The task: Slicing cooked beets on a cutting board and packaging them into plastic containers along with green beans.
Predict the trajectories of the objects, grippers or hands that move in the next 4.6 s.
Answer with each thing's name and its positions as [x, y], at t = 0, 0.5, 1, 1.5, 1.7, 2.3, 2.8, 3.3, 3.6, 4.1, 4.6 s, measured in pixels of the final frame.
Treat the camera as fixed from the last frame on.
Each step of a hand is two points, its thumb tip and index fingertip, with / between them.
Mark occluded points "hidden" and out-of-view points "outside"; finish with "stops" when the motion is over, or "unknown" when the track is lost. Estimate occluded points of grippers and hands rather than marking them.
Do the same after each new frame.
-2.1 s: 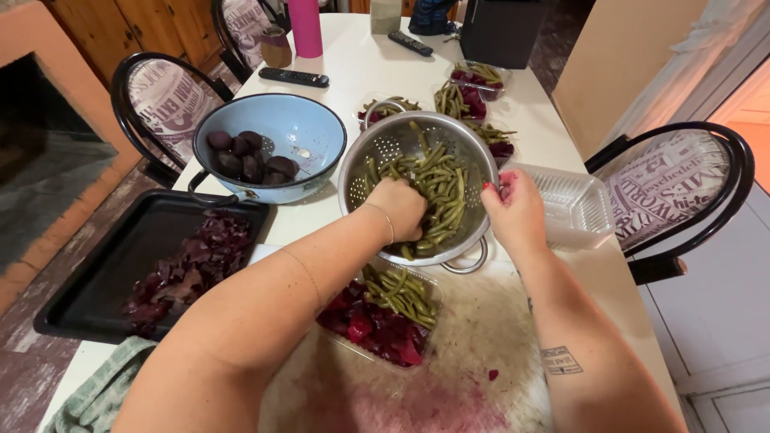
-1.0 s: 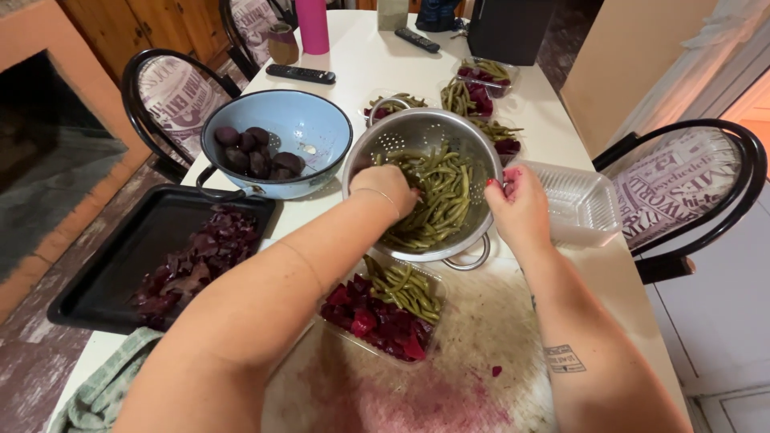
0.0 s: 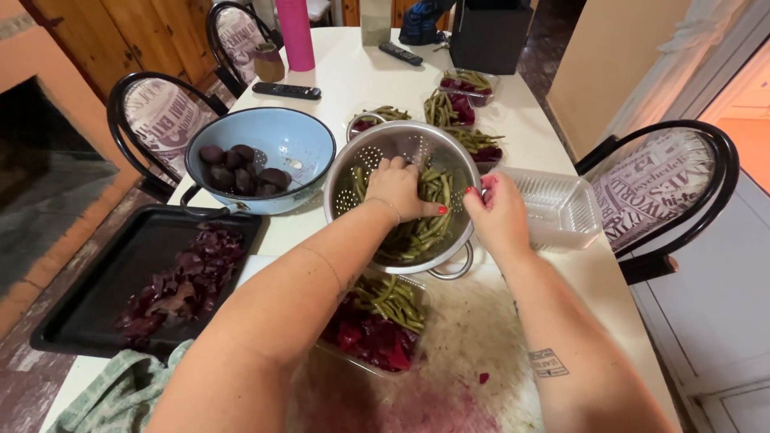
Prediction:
handful of green beans: hidden [424, 194] [394, 149] [392, 292] [394, 301] [375, 293] [374, 292] [367, 288] [367, 288] [376, 294] [362, 282]
left hand: [448, 210]/[412, 175] [428, 206]/[418, 187] [402, 165]/[398, 151] [379, 291]/[401, 275] [375, 311]/[401, 276] [332, 297]/[344, 290] [335, 276]/[348, 277] [312, 283]/[324, 268] [303, 283]/[305, 272] [337, 286]/[354, 271] [423, 359]/[422, 361]

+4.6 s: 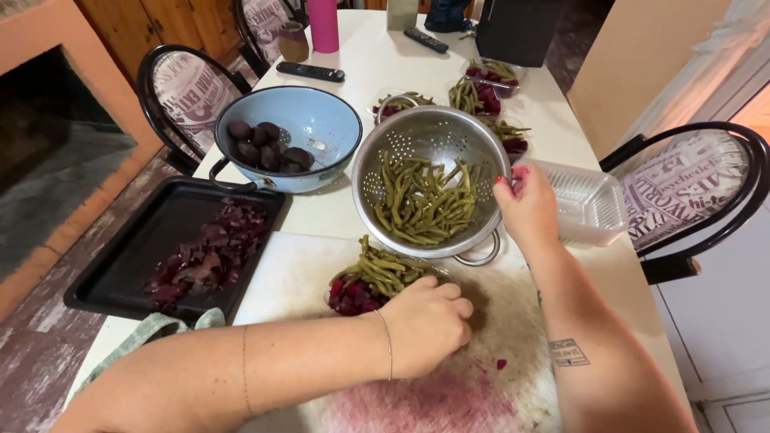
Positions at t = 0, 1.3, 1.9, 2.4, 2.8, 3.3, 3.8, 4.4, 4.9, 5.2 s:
left hand: [449, 343]/[447, 345] [382, 266]/[399, 271] [403, 273]/[422, 270] [364, 263]/[372, 265] [391, 268]/[395, 276] [366, 252]/[379, 253] [360, 265]/[376, 261] [382, 276]/[399, 265] [426, 293]/[426, 283] [428, 284]/[423, 278]

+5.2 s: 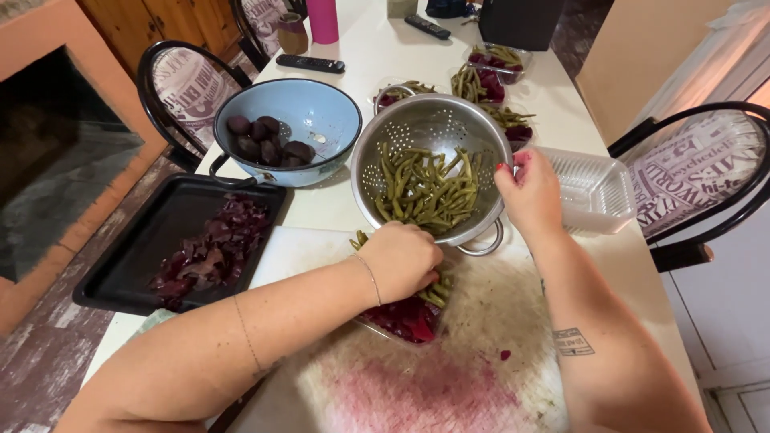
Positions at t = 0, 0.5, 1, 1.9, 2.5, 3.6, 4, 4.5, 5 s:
plastic container of beets and green beans: [401, 303] [401, 303] [401, 303] [401, 303] [401, 303] [544, 270] [572, 201] [575, 178] [565, 142]
empty clear plastic container: [585, 189] [585, 189] [585, 189] [585, 189] [547, 190] [739, 258] outside outside [761, 362]
left hand: [431, 275]/[425, 269] [379, 278]/[382, 275] [370, 279]/[379, 271] [361, 200]/[367, 188] [315, 258]/[316, 265] [490, 249]/[490, 252] [542, 206]/[520, 213] [594, 224]/[572, 214] [583, 180]/[574, 163]
right hand: [499, 169]/[510, 166] [499, 171]/[510, 168] [499, 170]/[510, 168] [496, 156]/[505, 157] [557, 157]/[569, 150] outside outside outside outside

